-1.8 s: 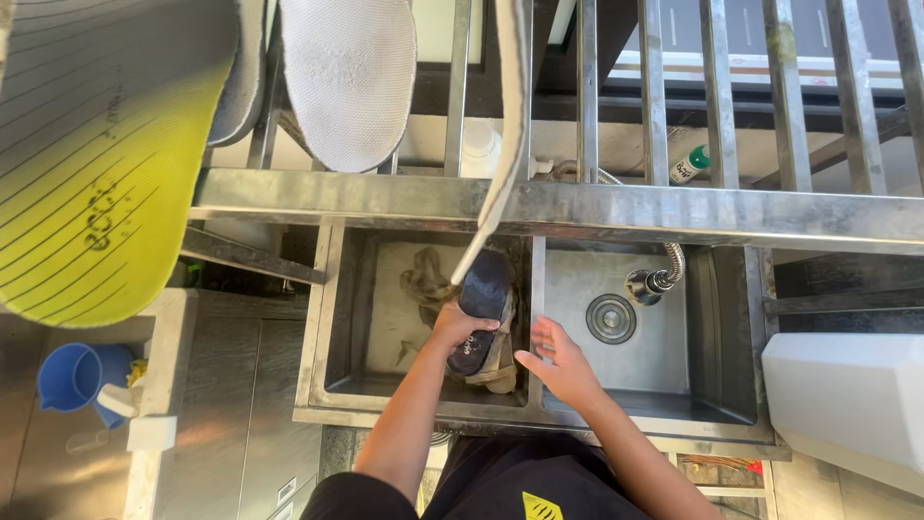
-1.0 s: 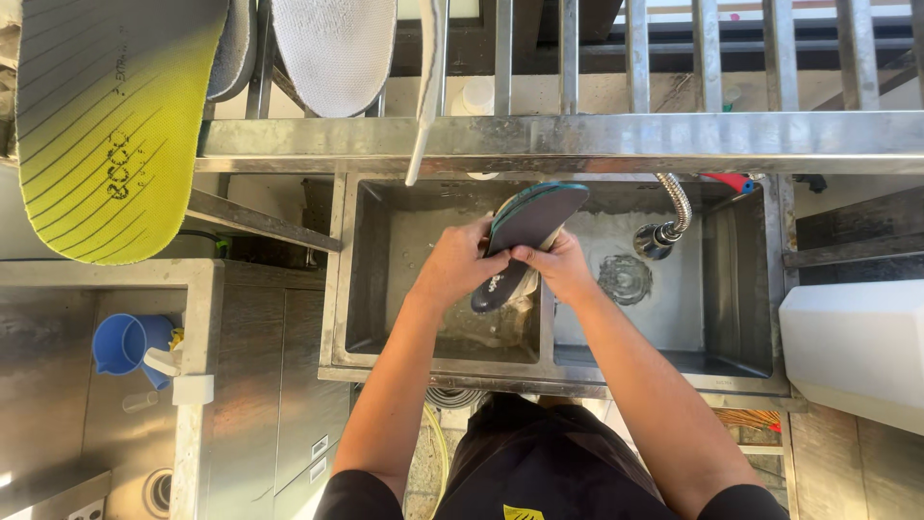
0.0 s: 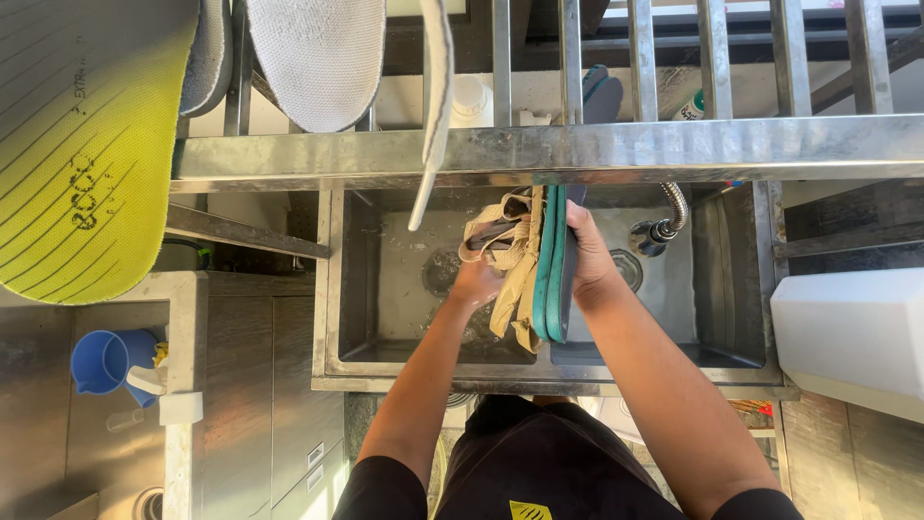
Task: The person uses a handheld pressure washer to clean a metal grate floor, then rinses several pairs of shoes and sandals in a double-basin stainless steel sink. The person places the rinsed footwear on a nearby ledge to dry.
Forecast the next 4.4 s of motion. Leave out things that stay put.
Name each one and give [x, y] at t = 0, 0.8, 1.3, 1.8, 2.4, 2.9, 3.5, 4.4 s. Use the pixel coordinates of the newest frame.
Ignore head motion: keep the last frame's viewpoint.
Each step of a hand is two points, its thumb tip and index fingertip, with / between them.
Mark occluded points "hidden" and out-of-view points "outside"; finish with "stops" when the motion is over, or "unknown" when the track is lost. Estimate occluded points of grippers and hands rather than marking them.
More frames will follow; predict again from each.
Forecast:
dark insole with teal underside: [564, 246] [545, 281] [560, 265] [515, 268] [541, 266] [519, 297] [516, 318] [519, 318]
dark insole with teal underside: [547, 260] [532, 282] [545, 272] hidden hidden hidden hidden [534, 312]
beige insole: [533, 260] [520, 290] [532, 280] [530, 265] [527, 248] [516, 278] [536, 291] [547, 285]
bunch of beige and dark shoelaces: [504, 257] [497, 293] [513, 294] [475, 265] [511, 237] [488, 256] [537, 256] [547, 252]
left hand: [520, 271]/[500, 229] [505, 247]/[500, 237] [479, 294]/[515, 297] [475, 288]/[492, 258] [509, 280]/[498, 251] [497, 272]/[499, 250] [542, 297]/[536, 254] [529, 320]/[536, 262]
right hand: [566, 206]/[539, 207] [552, 271]/[507, 261] [561, 255]/[530, 249] [516, 271]/[519, 248] [558, 282]/[545, 260] [508, 329]/[513, 233] [554, 292]/[521, 242] [559, 278]/[524, 258]

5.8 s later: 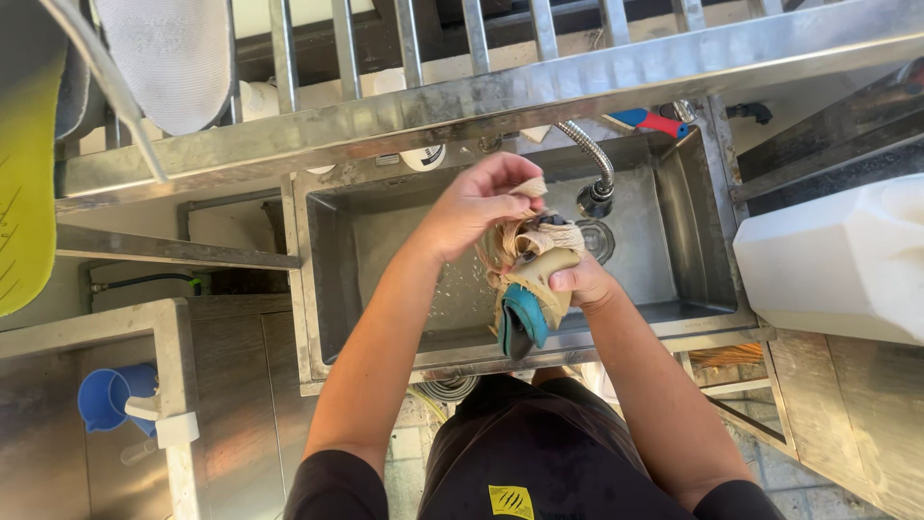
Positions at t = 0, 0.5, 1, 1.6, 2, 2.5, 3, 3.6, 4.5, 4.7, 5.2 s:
dark insole with teal underside: [520, 321] [545, 267] [530, 260] [606, 234] [673, 222] [688, 213] [665, 236] [654, 239] [646, 216] [659, 206] [679, 280]
dark insole with teal underside: [530, 311] [565, 261] hidden hidden hidden hidden hidden hidden hidden hidden [695, 282]
beige insole: [546, 277] [597, 237] [569, 252] [649, 232] [705, 219] [719, 211] [699, 270] [695, 271] [688, 239] [705, 218] [718, 222]
bunch of beige and dark shoelaces: [531, 235] [597, 183] [591, 203] [675, 194] [752, 194] [769, 185] [746, 205] [758, 224] [741, 235] [758, 223] [718, 188]
left hand: [524, 206]/[535, 175] [513, 289]/[514, 294] [555, 287]/[556, 202] [655, 261]/[645, 201] [719, 239]/[708, 199] [745, 229]/[726, 200] [685, 282]/[697, 227] [689, 283]/[696, 246] [690, 251]/[694, 210] [703, 233]/[685, 193] [723, 238]/[725, 182]
right hand: [553, 281]/[514, 235] [605, 226]/[589, 186] [567, 250]/[570, 203] [657, 244]/[639, 195] [737, 205]/[724, 188] [755, 195]/[721, 185] [753, 221]/[714, 188] [797, 187]/[762, 244] [757, 220]/[711, 188] [740, 250]/[722, 187] [695, 263]/[666, 230]

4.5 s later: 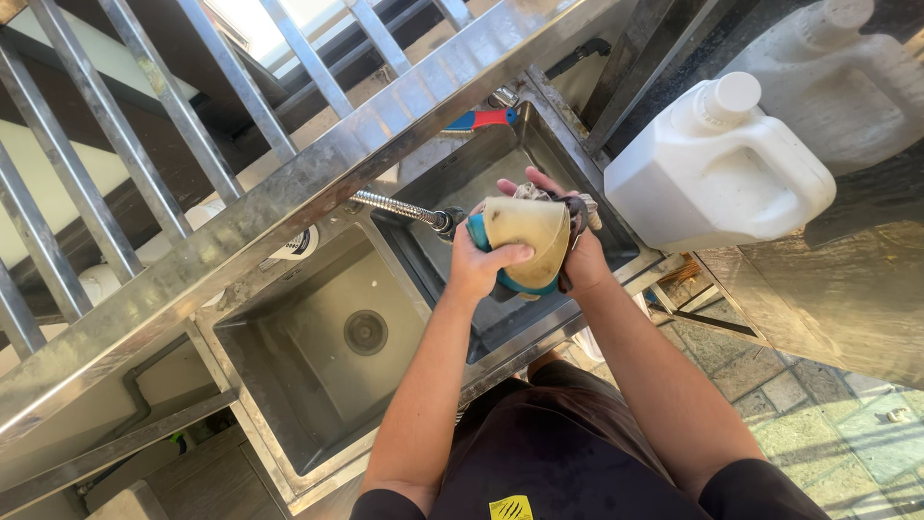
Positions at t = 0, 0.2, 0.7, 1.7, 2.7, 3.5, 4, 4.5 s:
dark insole with teal underside: [481, 234] [484, 222] [545, 272] [531, 246] [532, 190] [547, 263] [758, 400] outside
dark insole with teal underside: hidden hidden [559, 268] hidden hidden hidden [778, 389] outside
beige insole: [527, 237] [529, 214] [553, 204] [574, 203] [555, 174] [582, 210] [826, 354] outside
bunch of beige and dark shoelaces: [572, 211] [574, 199] [537, 174] [560, 156] [535, 135] [553, 160] [798, 300] outside
left hand: [528, 252]/[519, 209] [537, 226]/[511, 192] [546, 231]/[538, 168] [567, 213]/[570, 155] [566, 177]/[544, 134] [577, 213]/[563, 167] [796, 420]/[837, 305] outside
right hand: [574, 195]/[531, 177] [555, 243]/[530, 179] [556, 246]/[526, 221] [542, 273]/[534, 232] [509, 239]/[520, 195] [552, 271]/[562, 220] [805, 408]/[751, 339] outside

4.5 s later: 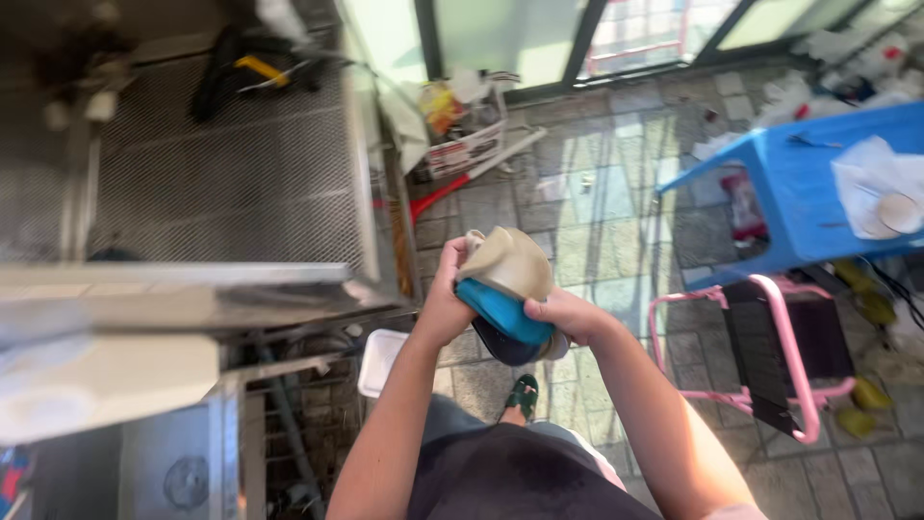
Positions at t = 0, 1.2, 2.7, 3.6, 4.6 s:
dark insole with teal underside: [505, 329] outside outside outside outside
dark insole with teal underside: [502, 309] outside outside outside outside
beige insole: [510, 263] hidden outside outside outside
bunch of beige and dark shoelaces: [475, 240] outside outside outside outside
left hand: [500, 290]/[482, 243] outside outside outside outside
right hand: [532, 305]/[504, 290] outside outside outside outside

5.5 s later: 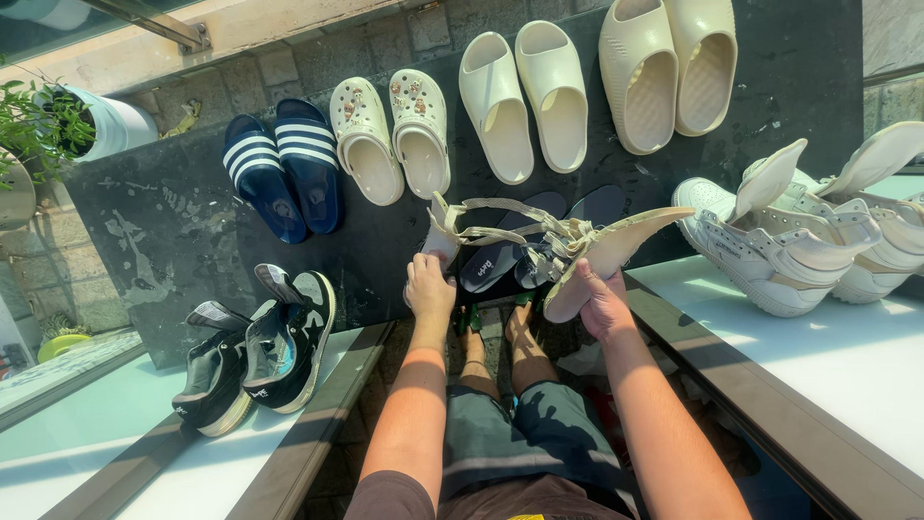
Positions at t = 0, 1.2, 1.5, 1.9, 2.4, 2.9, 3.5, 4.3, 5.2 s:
dark insole with teal underside: [511, 243] [511, 243] [511, 243] [511, 243] [511, 243] [508, 251] [524, 225] stops
beige insole: [606, 253] [513, 275] [524, 270] [421, 277] [400, 264] stops
bunch of beige and dark shoelaces: [523, 234] [474, 257] [405, 290] [273, 376] [304, 361] [395, 369] [482, 267] [477, 249] [497, 241]
left hand: [451, 282]/[438, 257] [493, 285]/[486, 260] [401, 321]/[396, 287] [255, 425]/[245, 386] [271, 409]/[259, 390] [369, 432]/[394, 356] [447, 271]/[442, 265] [415, 279]/[401, 255] [468, 281]/[455, 254]
right hand: [582, 264]/[592, 245] [524, 272]/[498, 270] [526, 271]/[513, 267] [421, 292]/[424, 278] [446, 261]/[452, 226] [465, 254]/[483, 239] [578, 254]/[583, 246] [559, 267]/[576, 232] [531, 283]/[530, 242]

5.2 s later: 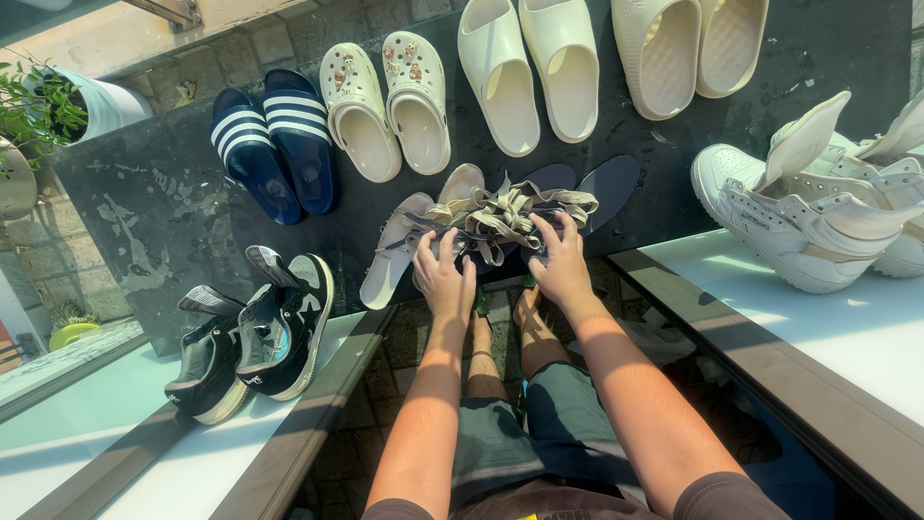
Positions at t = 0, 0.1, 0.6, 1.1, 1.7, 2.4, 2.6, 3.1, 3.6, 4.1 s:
left hand: [467, 262]/[453, 233] [448, 263]/[428, 233] [431, 257]/[418, 239] [446, 367]/[442, 349] [406, 512]/[398, 492] outside outside outside outside outside
right hand: [534, 262]/[533, 219] [522, 275]/[514, 235] [555, 256]/[563, 228] [537, 329]/[540, 309] [515, 450]/[507, 419] outside outside outside outside outside

